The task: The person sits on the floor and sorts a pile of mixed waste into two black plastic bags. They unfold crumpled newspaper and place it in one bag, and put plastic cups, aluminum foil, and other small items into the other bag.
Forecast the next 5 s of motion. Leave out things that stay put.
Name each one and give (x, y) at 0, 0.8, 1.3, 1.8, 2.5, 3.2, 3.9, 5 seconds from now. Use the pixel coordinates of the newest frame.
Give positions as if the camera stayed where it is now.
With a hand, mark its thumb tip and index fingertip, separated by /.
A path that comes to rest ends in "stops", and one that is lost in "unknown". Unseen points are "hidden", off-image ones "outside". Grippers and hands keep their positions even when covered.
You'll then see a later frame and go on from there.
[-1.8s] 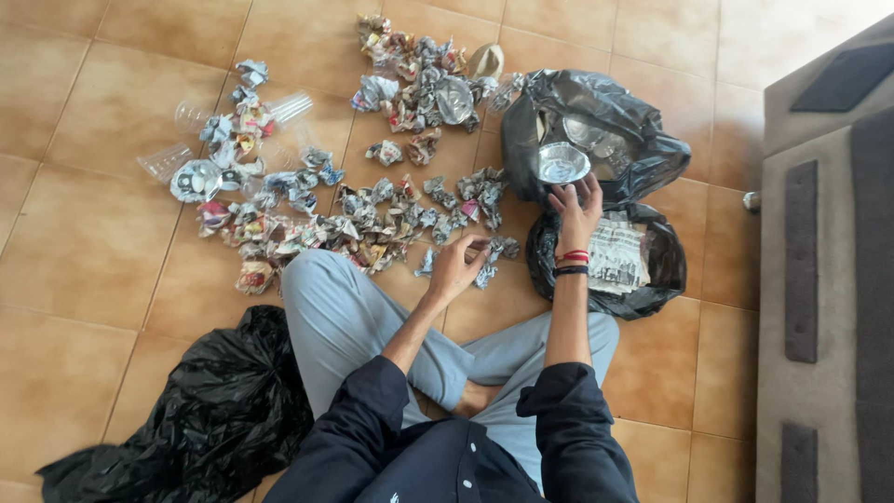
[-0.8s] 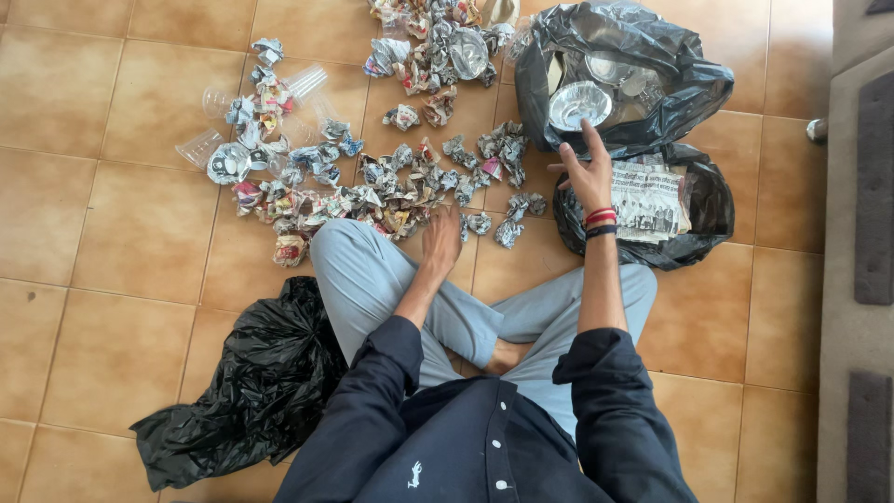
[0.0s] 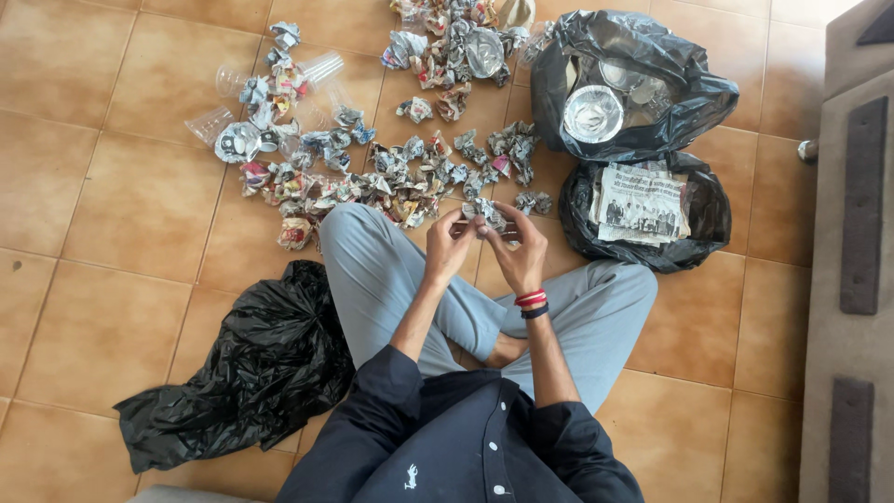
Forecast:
newspaper piece with fine print: (479, 215) (507, 222) (510, 227) (519, 229) (508, 234) (519, 229) stops
left hand: (484, 218)/(482, 217) (480, 214)/(489, 205) (500, 241)/(504, 215) (504, 232)/(511, 223) (491, 220)/(501, 207) (507, 233)/(507, 212) (506, 227)/(502, 218) (511, 225)/(502, 204)
right hand: (483, 228)/(498, 204) (543, 220)/(537, 215) (531, 226)/(530, 218) (539, 228)/(546, 215) (527, 232)/(533, 217) (557, 226)/(555, 204) (536, 230)/(545, 210) (517, 231)/(559, 192)

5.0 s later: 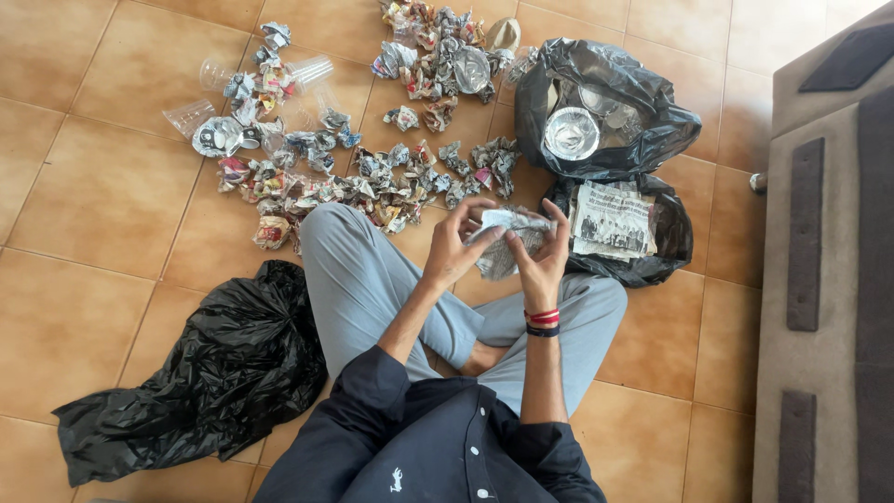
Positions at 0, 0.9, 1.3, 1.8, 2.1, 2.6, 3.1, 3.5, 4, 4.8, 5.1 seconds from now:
newspaper piece with fine print: (506, 238) (493, 248) (498, 255) (493, 235) (491, 240) (491, 253) (495, 243) (492, 239) (494, 254) (489, 247) (494, 237)
left hand: (501, 228)/(492, 208) (474, 217)/(475, 202) (471, 221)/(478, 212) (457, 202)/(456, 196) (458, 202)/(460, 195) (496, 200)/(497, 198) (470, 190)/(468, 188) (451, 192)/(449, 192) (515, 215)/(514, 200) (481, 197)/(477, 200) (462, 192)/(462, 193)
right hand: (506, 234)/(546, 199) (508, 238)/(523, 214) (531, 221)/(536, 244) (537, 218)/(542, 202) (529, 221)/(527, 222) (511, 235)/(514, 231) (540, 227)/(543, 214) (530, 229)/(532, 221) (516, 228)/(519, 223) (536, 224)/(534, 224) (533, 228)/(530, 219)

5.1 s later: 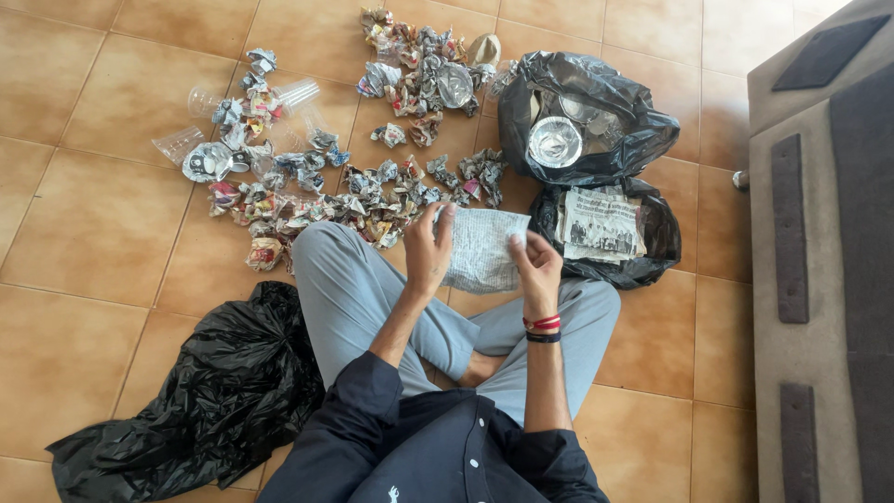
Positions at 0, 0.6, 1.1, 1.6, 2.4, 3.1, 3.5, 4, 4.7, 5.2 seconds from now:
newspaper piece with fine print: (485, 250) (476, 280) (466, 258) (479, 257) (520, 251) (619, 225) (627, 208) (605, 220) (606, 228) (606, 228)
left hand: (452, 208)/(452, 209) (487, 213)/(484, 212) (440, 201)/(440, 198) (434, 200)/(432, 203) (479, 221)/(469, 202) (592, 210)/(598, 187) (608, 234)/(615, 198) (587, 255)/(593, 209) (495, 235)/(496, 225) (456, 248)/(462, 241)
right hand: (522, 239)/(519, 232) (498, 249)/(500, 245) (515, 252)/(514, 252) (517, 247)/(517, 241) (572, 240)/(571, 243) (662, 211)/(662, 214) (637, 215)/(653, 199) (604, 237)/(621, 213) (591, 222)/(596, 211) (510, 242)/(510, 231)

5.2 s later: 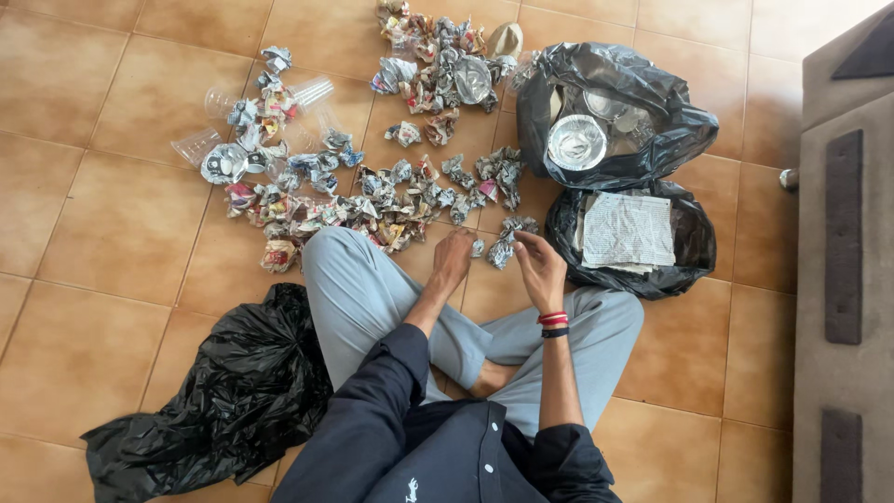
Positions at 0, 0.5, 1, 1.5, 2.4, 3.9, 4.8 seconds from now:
newspaper piece with bold headline: (476, 247) (492, 237) (492, 239) (486, 234) (496, 242) (505, 250) (504, 255)
left hand: (470, 246)/(476, 239) (485, 235)/(484, 225) (482, 230)/(481, 223) (470, 223)/(470, 218) (488, 237)/(491, 211) (506, 241)/(502, 214) (507, 239)/(514, 218)
right hand: (518, 245)/(519, 233) (493, 251)/(506, 224) (492, 251)/(502, 225) (497, 251)/(493, 248) (520, 239)/(515, 231) (529, 241)/(525, 231) (513, 253)/(520, 238)

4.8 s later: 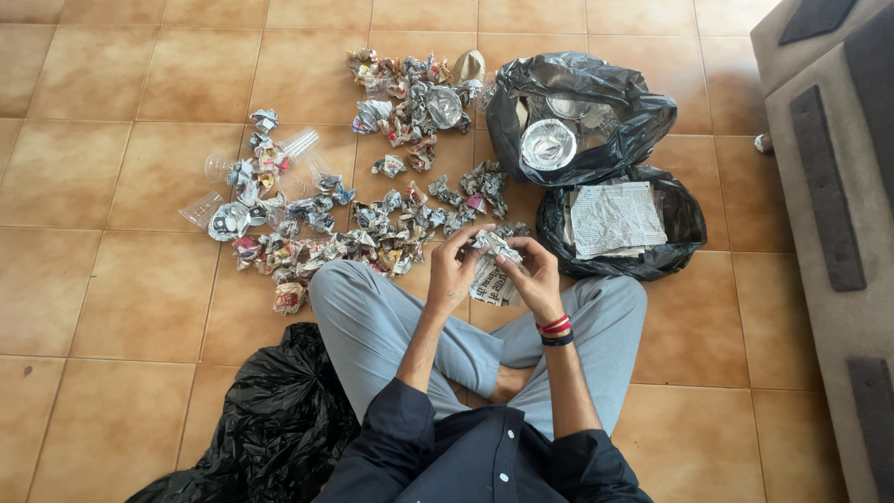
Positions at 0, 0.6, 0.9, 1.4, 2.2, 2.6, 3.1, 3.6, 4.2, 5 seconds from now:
newspaper piece with bold headline: (493, 264) (496, 263) (497, 266) (500, 261) (508, 272) (500, 280) (505, 274) (509, 277) (495, 258) (487, 271)
left hand: (488, 246)/(492, 226) (487, 241)/(482, 231) (475, 235)/(475, 231) (478, 244)/(470, 211) (498, 260)/(497, 242) (487, 244)/(485, 239) (481, 240)/(480, 236) (493, 248)/(493, 236) (455, 228)/(448, 234) (496, 243)/(474, 205)
right hand: (499, 259)/(503, 245) (511, 255)/(510, 245) (511, 252)/(509, 242) (510, 255)/(520, 226) (512, 257)/(524, 227) (506, 265)/(514, 233) (528, 254)/(533, 240) (537, 248)/(540, 240) (559, 238)/(554, 232) (513, 251)/(516, 246)

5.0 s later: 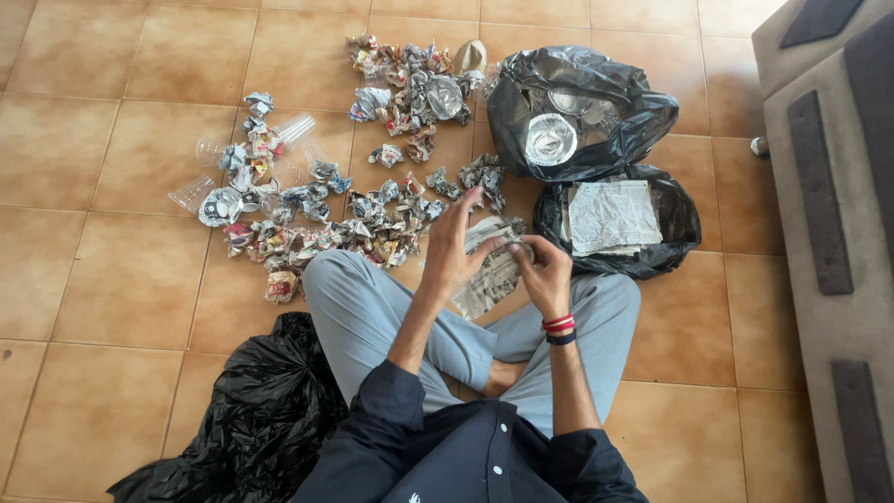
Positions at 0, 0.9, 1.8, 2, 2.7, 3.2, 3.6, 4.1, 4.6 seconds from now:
newspaper piece with bold headline: (487, 265) (492, 261) (485, 273) (498, 262) (484, 276) (497, 267) (496, 266) (502, 256) (497, 237)
left hand: (499, 238)/(478, 197) (457, 223)/(446, 213) (460, 216)/(454, 216) (474, 223)/(471, 206) (495, 222)/(489, 223) (494, 240)/(487, 229) (474, 223)/(469, 225) (466, 226)/(465, 230) (458, 227)/(443, 213)
right hand: (514, 246)/(517, 240) (520, 248)/(521, 240) (529, 257)/(527, 247) (532, 246)/(538, 229) (509, 267)/(519, 241) (547, 239)/(560, 219) (526, 243)/(519, 259) (546, 240)/(542, 242) (539, 240)/(535, 236)

